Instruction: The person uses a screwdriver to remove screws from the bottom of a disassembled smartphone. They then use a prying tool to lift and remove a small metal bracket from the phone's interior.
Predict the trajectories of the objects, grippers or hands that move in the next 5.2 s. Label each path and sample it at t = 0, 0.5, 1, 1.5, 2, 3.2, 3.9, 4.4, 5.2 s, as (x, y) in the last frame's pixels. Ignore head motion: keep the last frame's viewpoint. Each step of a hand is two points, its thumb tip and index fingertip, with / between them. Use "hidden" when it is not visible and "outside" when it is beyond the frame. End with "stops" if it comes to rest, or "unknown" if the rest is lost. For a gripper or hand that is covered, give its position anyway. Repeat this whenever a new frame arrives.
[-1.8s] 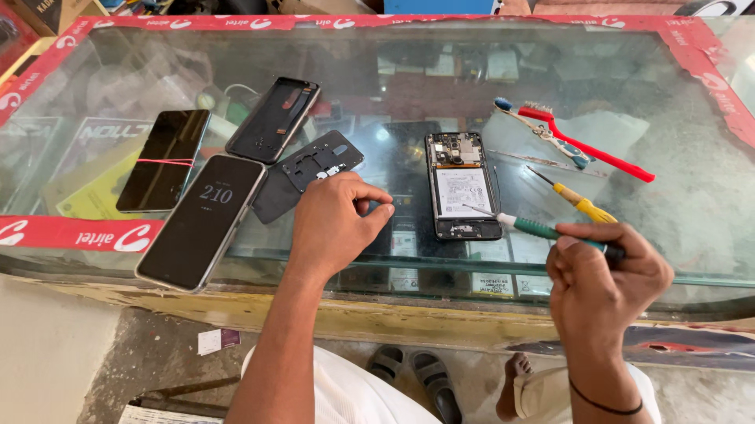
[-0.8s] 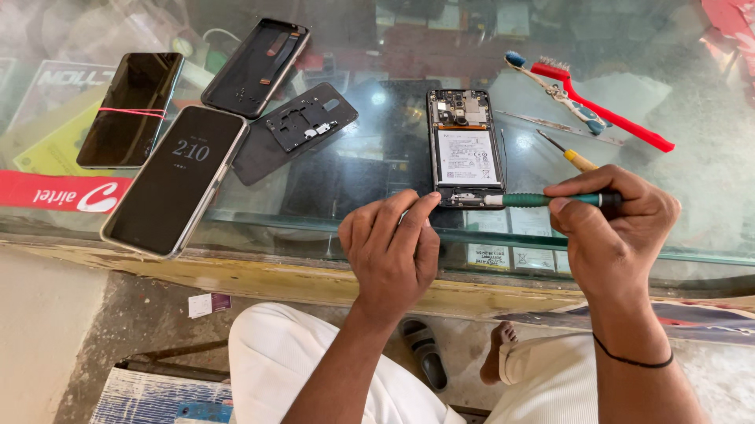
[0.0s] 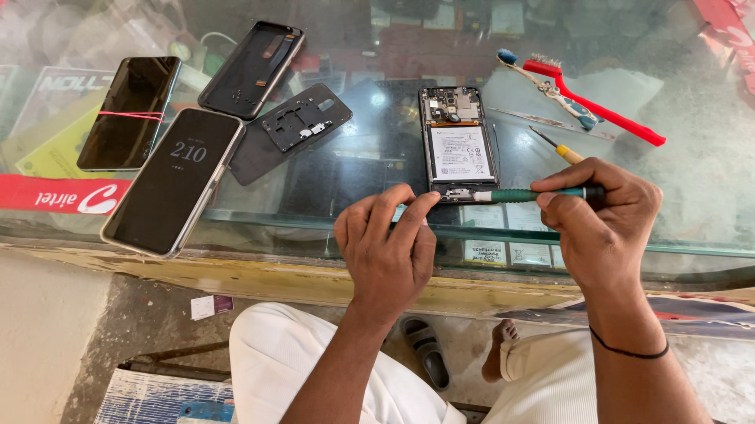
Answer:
green-handled screwdriver: (523, 196) (523, 194) (520, 186) (515, 186) (515, 183) (512, 182) (508, 184) (513, 189) (518, 187)
left hand: (419, 219)/(432, 195) (420, 214)/(427, 192) (430, 201)/(436, 181) (438, 199)/(432, 187) (431, 192)/(428, 188) (418, 194)/(422, 193) (404, 195)/(413, 182) (431, 210)/(423, 176) (432, 210)/(424, 181)
right hand: (561, 200)/(544, 190) (556, 195)/(545, 189) (546, 176)/(539, 182) (544, 175)/(537, 183) (545, 175)/(536, 182) (541, 178)/(534, 177) (537, 181)/(528, 178) (543, 186)/(531, 182) (548, 185)/(535, 182)

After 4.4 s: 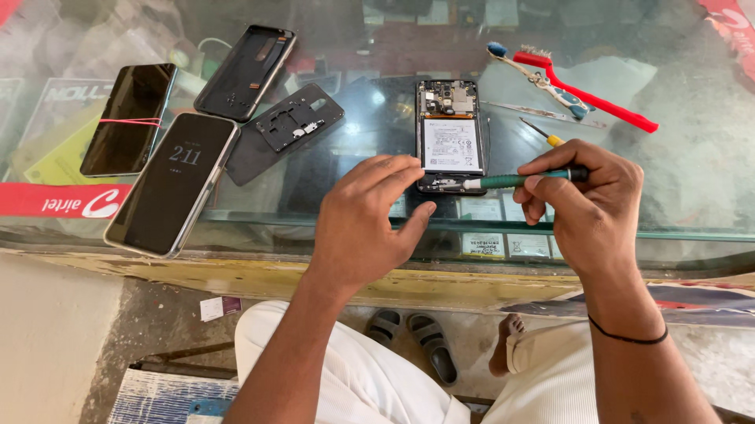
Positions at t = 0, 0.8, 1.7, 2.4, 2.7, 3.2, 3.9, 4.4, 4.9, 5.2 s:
left hand: (428, 205)/(418, 172) (428, 205)/(420, 176) (426, 201)/(426, 184) stops

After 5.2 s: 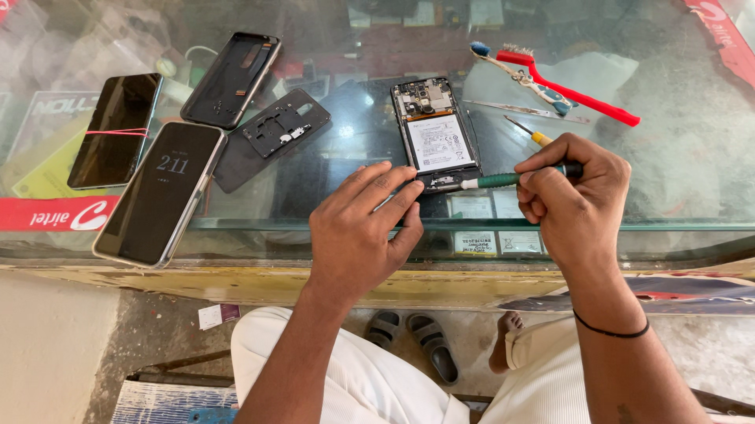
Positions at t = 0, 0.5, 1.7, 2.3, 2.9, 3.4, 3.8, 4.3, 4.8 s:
green-handled screwdriver: (506, 179) (508, 179) (570, 146) (517, 165) hidden hidden hidden hidden hidden
yellow-handled screwdriver: (540, 139) (540, 139) hidden (580, 152) (501, 130) (496, 135) (440, 132) (443, 140) (456, 134)
right hand: (537, 172)/(524, 174) (545, 176)/(529, 174) (566, 149)/(620, 154) (592, 164)/(611, 149) (505, 123)/(530, 83) (501, 131)/(522, 84) (429, 145)/(444, 69) (435, 166)/(454, 101) (439, 183)/(483, 102)

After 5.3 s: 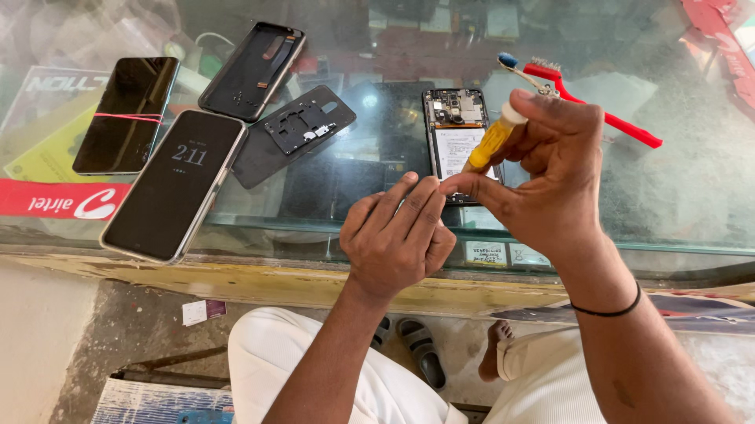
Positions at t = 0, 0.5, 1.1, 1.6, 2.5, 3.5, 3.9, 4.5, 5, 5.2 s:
yellow-handled screwdriver: (490, 144) (488, 142) (490, 148) (486, 141) (485, 146) (486, 150) (474, 148) (492, 147) (679, 159) (671, 157)
right hand: (450, 176)/(525, 98) (456, 175)/(524, 113) (454, 179)/(529, 106) (471, 175)/(517, 108) (451, 177)/(521, 109) (438, 174)/(518, 104) (456, 179)/(491, 115) (449, 166)/(527, 111) (610, 172)/(753, 160) (624, 155)/(690, 145)

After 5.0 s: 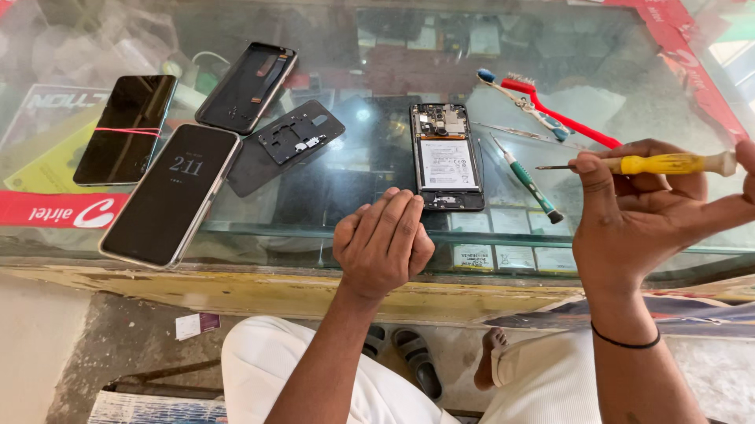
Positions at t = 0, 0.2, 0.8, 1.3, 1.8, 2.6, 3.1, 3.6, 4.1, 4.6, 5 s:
green-handled screwdriver: (526, 180) (526, 180) (526, 180) (526, 180) (526, 180) (534, 176) (516, 207) stops
yellow-handled screwdriver: (646, 165) (640, 163) (634, 162) (623, 162) (577, 182) (552, 171) stops
left hand: (413, 218)/(416, 196) (412, 225)/(416, 202) (419, 213)/(424, 204) (416, 215)/(414, 215) (414, 238)/(415, 211) (428, 244)/(432, 206) (427, 248)/(430, 207) (425, 247)/(428, 207) (425, 248)/(428, 207) (424, 248)/(426, 207) (425, 236)/(417, 202)
right hand: (587, 178)/(712, 164) (599, 163)/(659, 152) (594, 174)/(702, 153) (582, 174)/(679, 155) (559, 177)/(575, 179) (551, 191)/(560, 178) (543, 206)/(543, 200) (543, 205)/(542, 200) (538, 206)/(536, 201) (537, 207)/(536, 204) (541, 203)/(543, 198)

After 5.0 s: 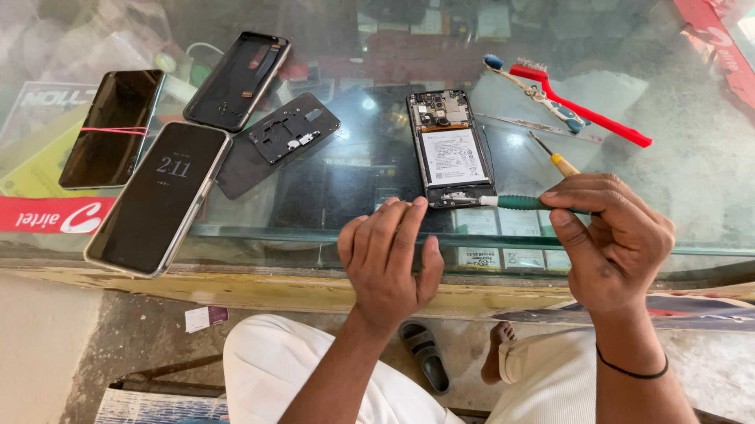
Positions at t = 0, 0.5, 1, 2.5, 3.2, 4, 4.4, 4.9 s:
green-handled screwdriver: (527, 203) (534, 199) (536, 198) (542, 191) (541, 188) (521, 200) stops
left hand: (429, 234)/(420, 199) (448, 200)/(433, 181) (440, 193)/(439, 188) (213, 108)/(219, 106) (290, 117)/(290, 117) (432, 194)/(413, 143) (434, 196)/(414, 151) (434, 196)/(415, 152)
right hand: (552, 199)/(554, 194) (563, 201)/(567, 191) (566, 199)/(569, 191) (573, 198)/(575, 191) (571, 194)/(574, 183) (545, 203)/(546, 192) stops

